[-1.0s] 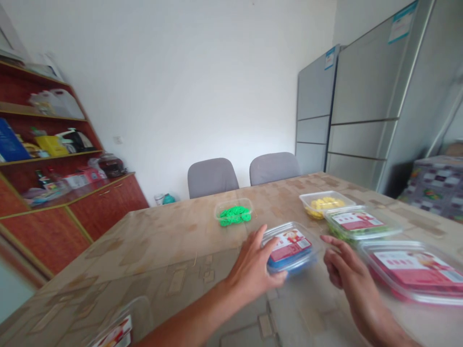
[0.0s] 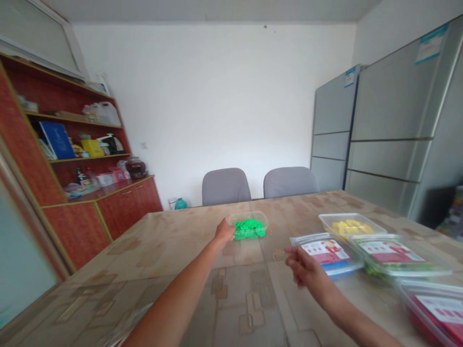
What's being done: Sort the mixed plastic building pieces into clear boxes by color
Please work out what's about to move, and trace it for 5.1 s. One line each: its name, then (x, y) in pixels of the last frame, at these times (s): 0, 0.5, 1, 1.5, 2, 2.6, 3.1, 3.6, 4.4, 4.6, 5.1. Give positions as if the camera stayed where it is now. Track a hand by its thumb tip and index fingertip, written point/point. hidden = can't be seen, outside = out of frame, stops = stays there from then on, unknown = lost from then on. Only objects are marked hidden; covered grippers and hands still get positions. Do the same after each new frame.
clear box of bright green pieces: (249, 227) (244, 313) outside outside outside outside outside outside outside stops
left hand: (238, 223)/(235, 222) (204, 305)/(209, 279) outside/(121, 330) outside/(116, 317) outside/(241, 328) outside outside (198, 330)/outside outside/(249, 346) outside outside
right hand: (286, 256)/(285, 252) (265, 277)/(261, 272) (251, 306)/(248, 305) (254, 313)/(248, 310) (266, 297)/(279, 326) (262, 316)/(268, 341) (257, 301)/(271, 326) (256, 302)/(271, 327) (259, 294)/(264, 331) (265, 297)/(270, 339) outside

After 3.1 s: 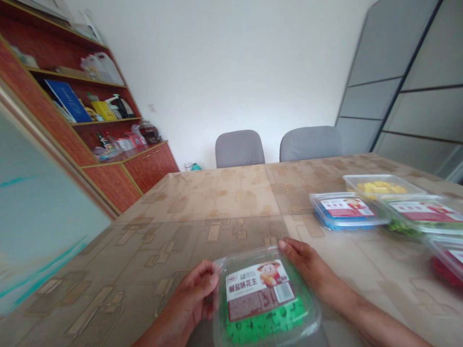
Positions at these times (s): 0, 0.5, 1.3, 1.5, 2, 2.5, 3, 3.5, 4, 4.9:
clear box of bright green pieces: (264, 305) (265, 299) (272, 300) (270, 301) (271, 301) (285, 290) (385, 264) (369, 255) stops
clear lid with brown label: (260, 288) (261, 286) (267, 286) (265, 287) (268, 286) (279, 278) (382, 251) (370, 250) stops
left hand: (221, 274)/(217, 282) (225, 258)/(219, 278) (258, 321)/(270, 272) (256, 318)/(271, 273) (254, 308)/(271, 276) (272, 300)/(283, 263) (440, 333)/(393, 242) (324, 222)/(312, 205) (339, 228)/(326, 209) (326, 211)/(321, 208)
right hand: (278, 242)/(289, 261) (277, 243)/(288, 261) (280, 237)/(282, 264) (286, 240)/(287, 269) (309, 300)/(283, 274) (329, 290)/(310, 267) (433, 210)/(410, 210) outside/(448, 205) unknown

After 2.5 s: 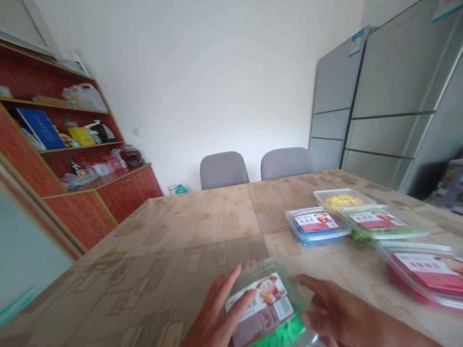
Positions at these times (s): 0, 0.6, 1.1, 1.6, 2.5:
clear box of bright green pieces: (269, 318) (354, 274) (341, 266) stops
clear lid with brown label: (262, 306) (350, 261) (342, 261) stops
left hand: (250, 331)/(259, 287) (391, 335)/(350, 251) (296, 239)/(286, 222) (309, 243)/(298, 225) (299, 227)/(295, 225)
right hand: (298, 308)/(286, 287) (366, 221)/(356, 221) (403, 216)/(383, 214) unknown

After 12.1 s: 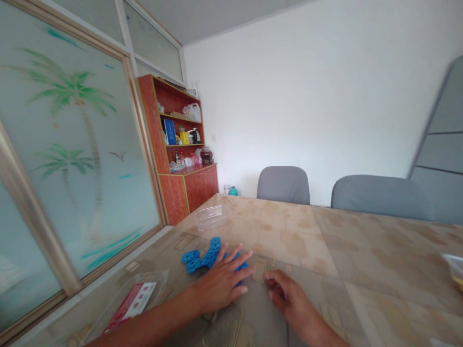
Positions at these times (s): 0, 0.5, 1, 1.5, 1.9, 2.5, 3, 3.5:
clear lid with pink-red label: (133, 303) (133, 303) (120, 315) (127, 295) stops
left hand: (244, 293)/(256, 274) (212, 295)/(217, 263) (162, 303)/(166, 274) (216, 295)/(225, 269) outside outside/(315, 329) outside (269, 331)/(266, 345)
right hand: (274, 297)/(262, 283) (278, 297)/(264, 287) (278, 297)/(263, 290) (377, 281)/(360, 283) outside (371, 346)/outside (284, 326)/(291, 343) (287, 324)/(286, 336)

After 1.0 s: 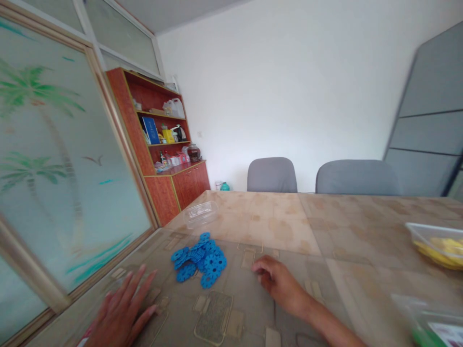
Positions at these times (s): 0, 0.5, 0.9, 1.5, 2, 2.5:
clear lid with pink-red label: (101, 323) (110, 303) stops
clear box of bright green pieces: (436, 330) (436, 330) (436, 330) outside outside outside
clear lid with brown label: (449, 329) (449, 329) (449, 329) outside outside outside
left hand: (152, 305)/(154, 276) (204, 289)/(213, 263) outside/(394, 315) (300, 339)/(297, 305) outside/(263, 328) (255, 314)/(253, 327)
right hand: (266, 282)/(252, 278) (349, 255)/(336, 258) (457, 305)/(459, 321) (341, 312)/(358, 341) (269, 307)/(275, 321) (271, 305)/(270, 316)

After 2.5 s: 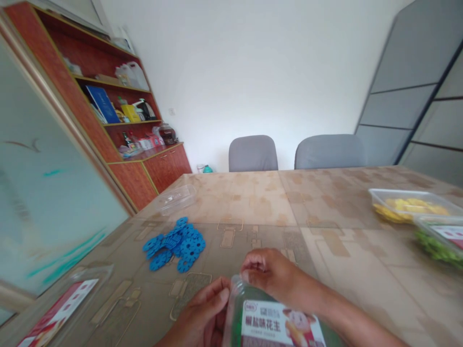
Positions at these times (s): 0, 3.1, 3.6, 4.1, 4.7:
clear box of bright green pieces: (281, 331) hidden hidden outside outside
clear lid with brown label: (282, 328) hidden hidden outside (220, 346)

